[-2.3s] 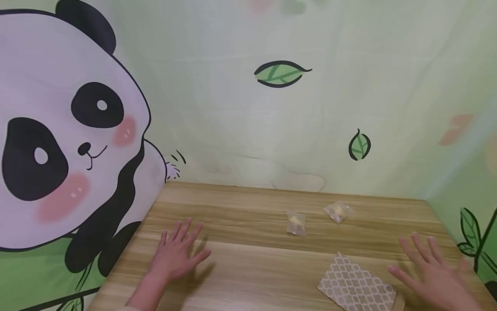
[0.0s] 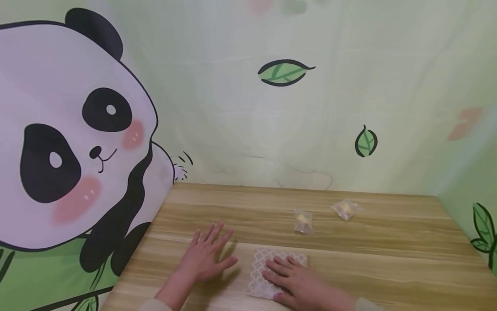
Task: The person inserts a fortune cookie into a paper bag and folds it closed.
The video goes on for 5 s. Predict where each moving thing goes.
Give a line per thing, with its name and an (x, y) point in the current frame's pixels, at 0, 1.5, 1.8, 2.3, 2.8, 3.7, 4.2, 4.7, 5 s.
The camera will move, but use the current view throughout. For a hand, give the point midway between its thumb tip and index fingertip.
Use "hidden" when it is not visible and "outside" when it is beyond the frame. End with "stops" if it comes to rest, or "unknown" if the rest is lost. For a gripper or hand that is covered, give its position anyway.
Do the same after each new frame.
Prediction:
right hand: (264, 273) (301, 267) (302, 268) (303, 270) (303, 270) (304, 272) (304, 272) (304, 270) (305, 265)

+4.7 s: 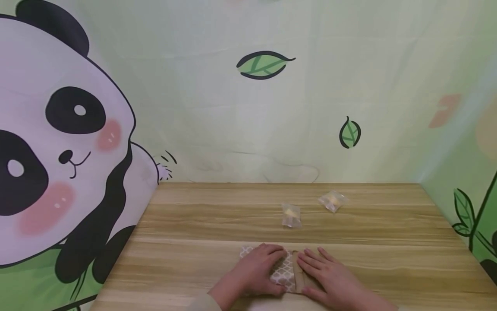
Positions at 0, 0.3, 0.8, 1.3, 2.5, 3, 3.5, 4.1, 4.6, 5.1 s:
patterned brown paper bag: (272, 270) (269, 266) (264, 265) (261, 262) (257, 264) stops
fortune cookie in clear wrapper: (291, 216) (291, 216) (291, 216) (291, 216) (289, 218) (289, 229) (290, 230) (288, 230) (292, 237) (295, 250)
left hand: (280, 261) (277, 256) (271, 249) (267, 247) (265, 248) stops
right hand: (292, 264) (292, 259) (295, 243) (294, 225) (282, 211) (283, 221) (289, 215) (284, 222) (285, 225) (287, 235)

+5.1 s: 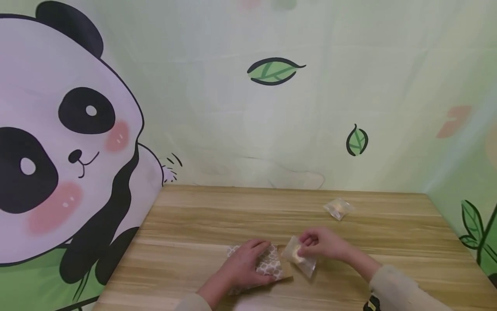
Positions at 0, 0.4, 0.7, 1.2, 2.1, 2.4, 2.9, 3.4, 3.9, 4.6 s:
fortune cookie in clear wrapper: (300, 257) (295, 260) (291, 259) (287, 257) (286, 256) (284, 253) (281, 254) (281, 254) hidden hidden
right hand: (292, 241) (285, 245) (284, 245) (283, 242) (281, 242) (280, 241) (277, 245) (276, 245) (279, 248) (278, 237)

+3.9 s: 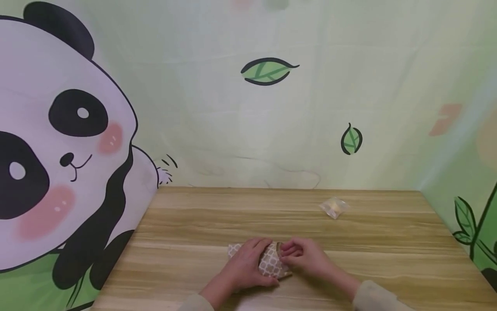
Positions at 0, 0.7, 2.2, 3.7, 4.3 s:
fortune cookie in clear wrapper: (334, 206) (334, 206) (329, 207) (319, 234) (315, 236)
right hand: (276, 248) (275, 237) (321, 201) (316, 217) (308, 224)

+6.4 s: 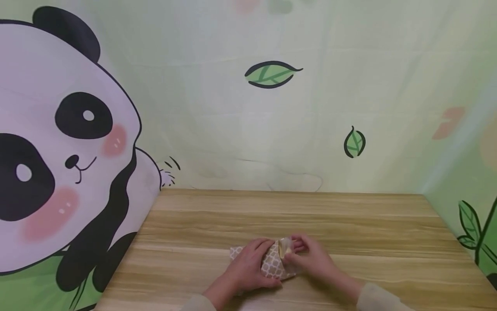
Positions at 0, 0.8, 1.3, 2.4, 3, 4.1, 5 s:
patterned brown paper bag: (264, 265) (266, 266) (266, 266) (271, 263) (283, 247) (299, 249) (295, 246)
left hand: (273, 253) (274, 253) (274, 253) (279, 251) (282, 235) (283, 227) (277, 223)
right hand: (281, 239) (282, 241) (284, 243) (287, 240) (292, 231) (296, 218) (304, 225)

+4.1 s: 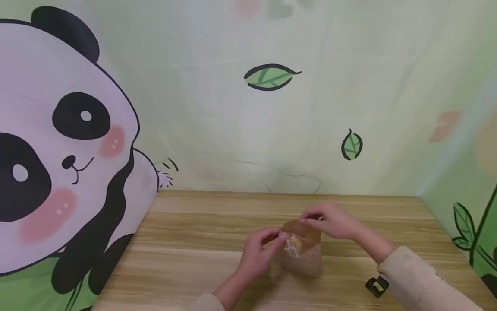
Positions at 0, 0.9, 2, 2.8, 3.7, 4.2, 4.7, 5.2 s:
patterned brown paper bag: (297, 251) (293, 247) (292, 252) (291, 255) (290, 258) (290, 260) stops
left hand: (281, 228) (275, 224) (271, 226) (268, 227) (266, 229) (266, 229) stops
right hand: (294, 219) (301, 227) (299, 227) stops

